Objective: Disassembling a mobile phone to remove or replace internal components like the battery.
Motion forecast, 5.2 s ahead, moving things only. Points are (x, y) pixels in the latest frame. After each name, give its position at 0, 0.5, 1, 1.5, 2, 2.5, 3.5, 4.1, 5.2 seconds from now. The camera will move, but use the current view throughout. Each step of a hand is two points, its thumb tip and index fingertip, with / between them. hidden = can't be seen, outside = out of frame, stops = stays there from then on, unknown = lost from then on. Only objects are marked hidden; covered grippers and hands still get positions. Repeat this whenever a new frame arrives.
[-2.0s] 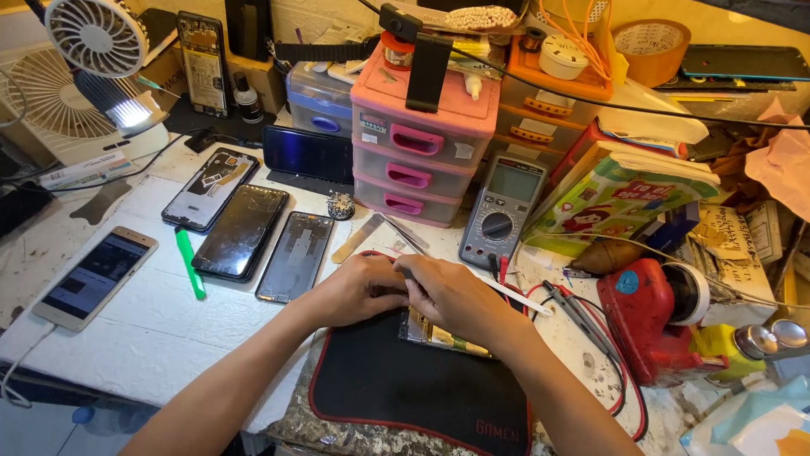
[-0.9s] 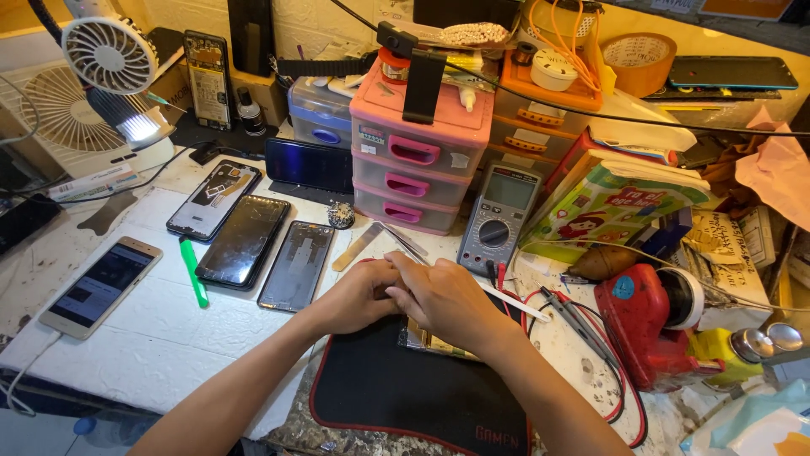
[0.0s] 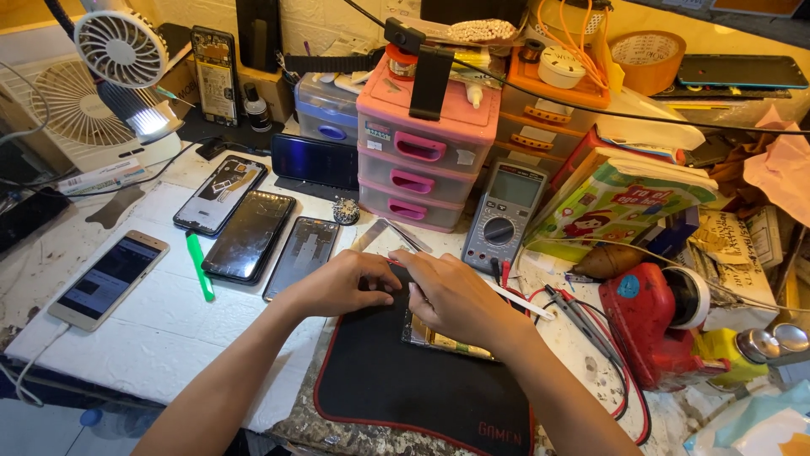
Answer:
opened phone with exposed internals: (449, 336) (449, 336) (449, 336) (449, 336) (455, 337) (454, 335) (455, 335) (452, 331) (431, 335)
small precision screwdriver: hidden hidden hidden (422, 277) (427, 313) (426, 309) (422, 309) (425, 288) (415, 296)
left hand: (391, 302)/(396, 291) (392, 301)/(396, 293) (392, 302)/(399, 294) (397, 304)/(400, 300) (408, 310)/(409, 316) (399, 275)/(400, 279) (397, 277)/(398, 284) (413, 304)/(418, 302) (391, 274)/(398, 271)
right hand: (415, 288)/(389, 255) (416, 288)/(392, 255) (417, 287)/(394, 255) (427, 275)/(407, 257) (427, 330)/(427, 313) (439, 315)/(435, 310) (435, 314)/(425, 305) (410, 289)/(404, 271) (407, 303)/(408, 294)

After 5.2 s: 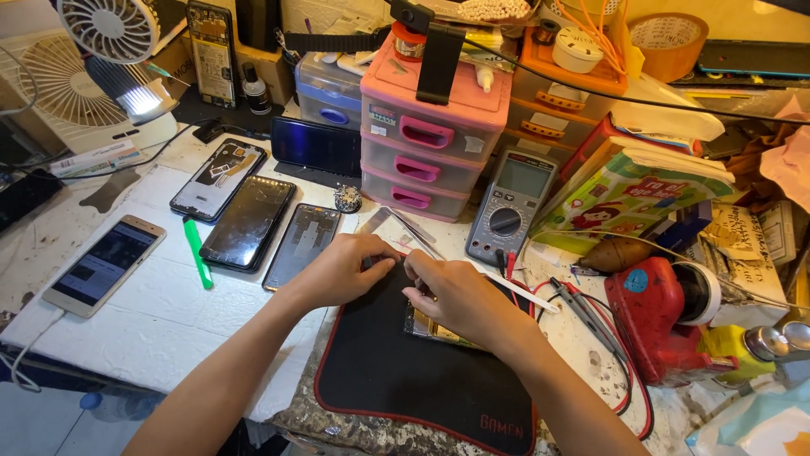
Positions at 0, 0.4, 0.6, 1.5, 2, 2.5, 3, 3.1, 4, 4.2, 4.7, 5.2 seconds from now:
opened phone with exposed internals: (449, 326) (449, 326) (449, 326) (449, 326) (449, 326) (449, 326) (449, 326) (449, 326) (436, 329) (435, 330) (429, 328) (427, 329)
left hand: (394, 263)/(402, 260) (395, 266)/(402, 263) (395, 266)/(404, 264) (375, 240)/(384, 239) (383, 246)/(393, 246) (384, 253)/(393, 250) (392, 293)/(398, 289) (392, 298)/(398, 291) (399, 307)/(406, 297) (399, 304)/(405, 298) (398, 303)/(405, 296) (398, 311)/(404, 299)
right hand: (410, 293)/(412, 284) (407, 293)/(408, 289) (404, 294)/(403, 290) (407, 292)/(396, 277) (406, 292)/(397, 269) (406, 289)/(394, 264) (409, 290)/(399, 275) (411, 289)/(396, 274) (411, 291)/(398, 276) (412, 291)/(397, 275) (412, 289)/(407, 276) (413, 302)/(413, 291)

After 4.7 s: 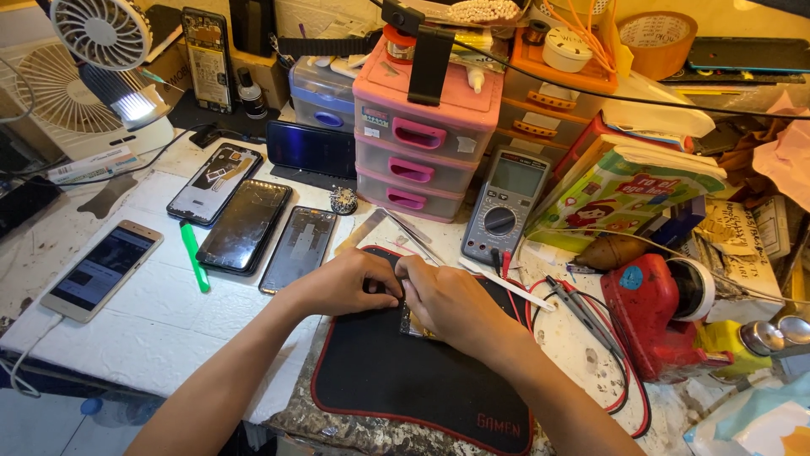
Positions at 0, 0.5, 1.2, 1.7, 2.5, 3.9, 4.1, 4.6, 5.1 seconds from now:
opened phone with exposed internals: (423, 326) (421, 327) (423, 316) (446, 324) (453, 324) stops
small precision screwdriver: hidden hidden (409, 296) hidden hidden (422, 267) (421, 269) hidden hidden
left hand: (394, 302)/(401, 296) (394, 310)/(400, 298) (406, 328)/(408, 286) (395, 281)/(403, 270) (392, 269)/(400, 263) (372, 259)/(371, 259) (367, 258)/(369, 257) (374, 268)/(375, 266) (410, 337)/(427, 272)
right hand: (408, 288)/(403, 275) (409, 302)/(409, 291) (413, 299)/(407, 279) (406, 284)/(400, 263) (415, 278)/(401, 255) (426, 274)/(423, 266) (426, 273)/(420, 266) (424, 280)/(422, 274) (427, 285)/(426, 278)

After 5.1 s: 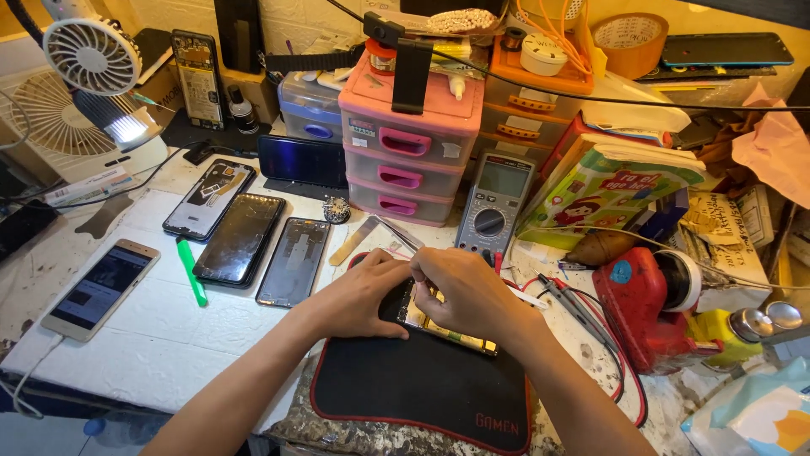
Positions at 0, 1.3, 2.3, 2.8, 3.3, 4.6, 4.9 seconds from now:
opened phone with exposed internals: (445, 322) (432, 308) (430, 307) (430, 307) (431, 303) (430, 302) (437, 302)
left hand: (404, 340)/(419, 275) (402, 329)/(411, 269) (374, 258)/(370, 214) (385, 285)/(390, 246) (395, 324)/(407, 269) (376, 281)/(403, 295) (378, 288)/(407, 300)
right hand: (418, 287)/(417, 281) (418, 280)/(420, 280) (416, 292)/(413, 278) (416, 289)/(421, 279) (409, 298)/(395, 268) (420, 272)/(405, 254) (418, 274)/(409, 256)

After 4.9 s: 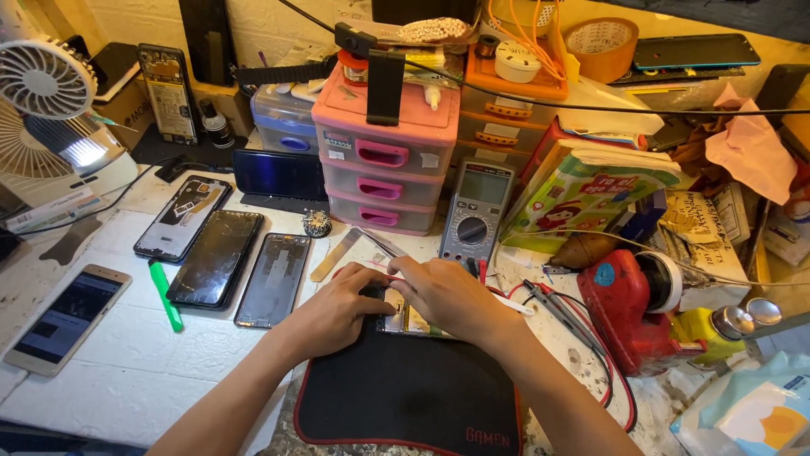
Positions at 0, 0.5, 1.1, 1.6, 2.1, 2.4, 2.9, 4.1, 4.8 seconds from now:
opened phone with exposed internals: (420, 317) (417, 317) (409, 322) (410, 318) (410, 318) (410, 318) (394, 314) (404, 321) hidden
left hand: (360, 304)/(390, 314) (365, 309)/(391, 313) (387, 303)/(389, 302) (359, 283)/(359, 283) (367, 290)/(367, 284) (367, 288)/(368, 282) (383, 321)/(387, 286) (385, 301)/(391, 282) (403, 325)/(408, 323)
right hand: (399, 288)/(391, 270) (409, 289)/(394, 271) (407, 287)/(381, 259) (409, 283)/(383, 251) (411, 303)/(386, 276) (407, 305)/(383, 277) (396, 319)/(388, 287) (397, 315)/(395, 312) (389, 317)/(377, 284)

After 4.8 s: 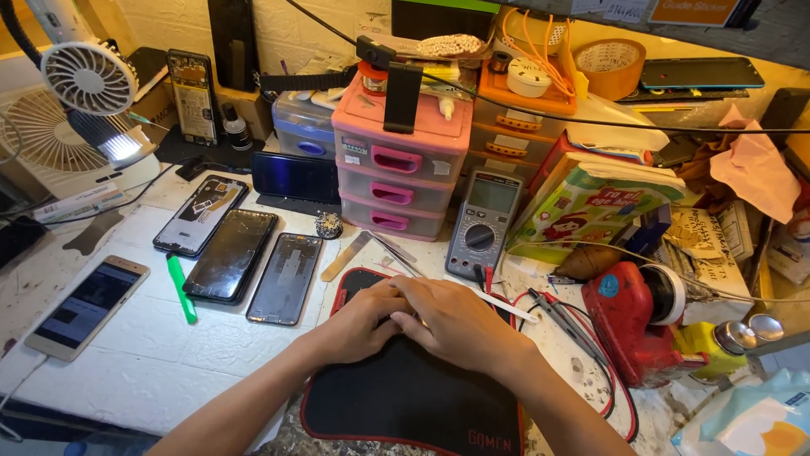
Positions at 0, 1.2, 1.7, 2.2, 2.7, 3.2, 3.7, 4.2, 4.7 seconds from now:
opened phone with exposed internals: hidden (399, 319) (396, 318) (405, 319) (405, 319) (405, 319) (405, 319) (405, 319) (371, 317)
left hand: (411, 325)/(416, 324) (395, 318)/(396, 317) (390, 310)/(394, 308) (362, 282)/(358, 286) (362, 304)/(360, 305) (367, 305)/(361, 309) (364, 301)/(361, 306) (364, 299)/(361, 301) (382, 321)/(385, 315)
right hand: (398, 316)/(387, 283) (405, 308)/(389, 285) (408, 305)/(392, 281) (414, 297)/(397, 278) (419, 294)/(400, 272) (416, 296)/(395, 276) (394, 311)/(374, 286) (388, 305)/(370, 280) (386, 301)/(368, 274)

